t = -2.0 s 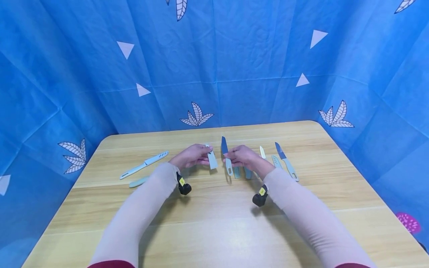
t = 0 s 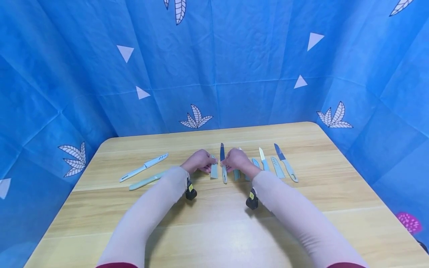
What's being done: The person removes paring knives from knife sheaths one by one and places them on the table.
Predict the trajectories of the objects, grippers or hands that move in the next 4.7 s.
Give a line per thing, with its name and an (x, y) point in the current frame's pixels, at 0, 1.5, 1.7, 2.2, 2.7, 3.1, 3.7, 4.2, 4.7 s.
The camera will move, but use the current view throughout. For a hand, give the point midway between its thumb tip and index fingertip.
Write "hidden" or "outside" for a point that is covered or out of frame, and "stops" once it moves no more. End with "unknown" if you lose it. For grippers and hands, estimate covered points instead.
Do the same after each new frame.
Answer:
narrow mint green knife sheath: (160, 175) (160, 175) (160, 175) (160, 175) (160, 175) (160, 175) (170, 171) stops
left hand: (212, 164) (207, 163) (205, 163) (193, 162) (180, 161) (172, 165) (166, 170) stops
right hand: (220, 166) (217, 160) (216, 159) (214, 156) (211, 156) (207, 157) (197, 161) (188, 166) (187, 167)

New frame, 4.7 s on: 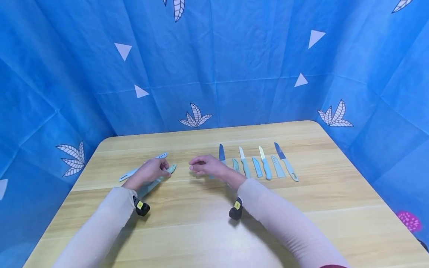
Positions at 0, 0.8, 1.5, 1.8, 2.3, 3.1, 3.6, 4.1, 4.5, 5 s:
paring knife with bright blade and mint green handle: (154, 184) (171, 180) (180, 176) (182, 176) (187, 180) (198, 183) (204, 184) (210, 187) (216, 189) (220, 190)
narrow mint green knife sheath: (168, 172) (170, 166) (171, 163) (172, 165) (176, 169) (186, 174) (190, 178) (196, 181) (202, 184) (206, 184)
left hand: (166, 173) (169, 164) (169, 161) (169, 162) (172, 165) (180, 168) (185, 171) (189, 175) (195, 178) (198, 178)
right hand: (186, 167) (186, 169) (184, 178) (184, 181) (185, 183) (193, 184) (198, 187) (203, 189) (210, 191) (214, 192)

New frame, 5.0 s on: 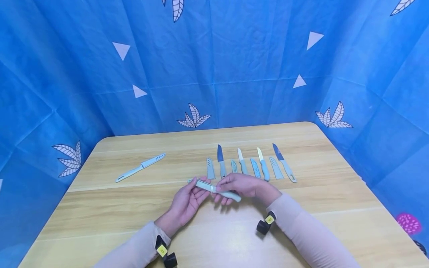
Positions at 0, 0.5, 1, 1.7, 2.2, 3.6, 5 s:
paring knife with bright blade and mint green handle: (218, 191) (218, 191) (219, 192) (220, 192) (221, 192) (224, 193) (230, 188)
narrow mint green knife sheath: (204, 185) (204, 186) (204, 186) (204, 187) (203, 186) (197, 185) (192, 183)
left hand: (196, 179) (197, 180) (197, 180) (197, 181) (196, 180) (191, 180) (186, 177)
right hand: (212, 193) (213, 194) (213, 195) (215, 195) (216, 195) (221, 197) (227, 192)

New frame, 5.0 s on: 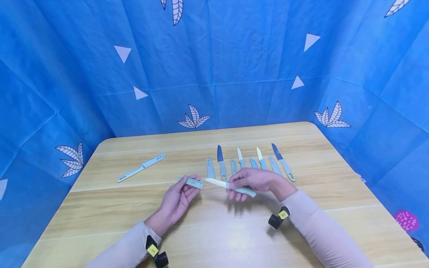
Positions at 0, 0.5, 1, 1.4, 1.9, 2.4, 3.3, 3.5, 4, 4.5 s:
paring knife with bright blade and mint green handle: (229, 186) (228, 179) (225, 171) (224, 166) (219, 161) (216, 160) (209, 157) (208, 157) (206, 157) (204, 157)
narrow mint green knife sheath: (192, 182) (191, 181) (193, 179) (193, 176) (194, 171) (191, 166) (187, 162) stops
left hand: (186, 177) (187, 175) (190, 173) (192, 170) (193, 166) (189, 160) (184, 157) stops
right hand: (226, 190) (225, 183) (222, 174) (219, 168) (215, 163) (212, 160) (204, 157) (203, 156) (201, 156) (199, 156)

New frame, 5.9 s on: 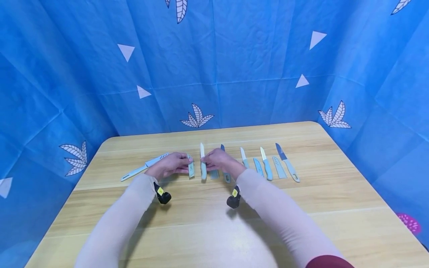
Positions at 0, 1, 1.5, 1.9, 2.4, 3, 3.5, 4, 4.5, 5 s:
paring knife with light blue slotted handle: (143, 168) (143, 168) (143, 168) (143, 168) (143, 168) (143, 168) (143, 168) (145, 170) (148, 172) (150, 173)
left hand: (189, 162) (188, 167) (189, 167) (189, 168) (188, 165) (180, 160) (169, 156) (159, 156) (155, 160) (155, 164)
right hand: (198, 161) (196, 165) (199, 165) (201, 165) (202, 160) (201, 159) (196, 157) (187, 159) (182, 161) (177, 164)

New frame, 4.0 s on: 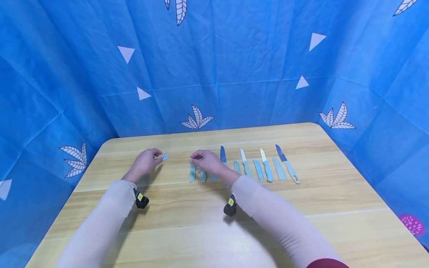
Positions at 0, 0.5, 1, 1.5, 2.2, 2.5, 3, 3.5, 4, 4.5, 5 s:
paring knife with light blue slotted handle: (144, 172) (147, 173) (150, 174) (159, 178) (170, 179) (173, 180) (177, 179) (185, 179) (196, 179) (206, 182) (214, 185)
light blue slotted knife sheath: (160, 159) (159, 160) (160, 162) (162, 164) (165, 164) (166, 164) (168, 166) (172, 168) (181, 169) (189, 173) (196, 178)
left hand: (159, 157) (154, 162) (155, 166) (160, 165) (163, 164) (164, 164) (166, 165) (169, 165) (176, 165) (182, 167) (190, 168)
right hand: (187, 160) (182, 162) (177, 165) (174, 167) (170, 177) (168, 181) (171, 182) (177, 181) (185, 180) (196, 183) (204, 188)

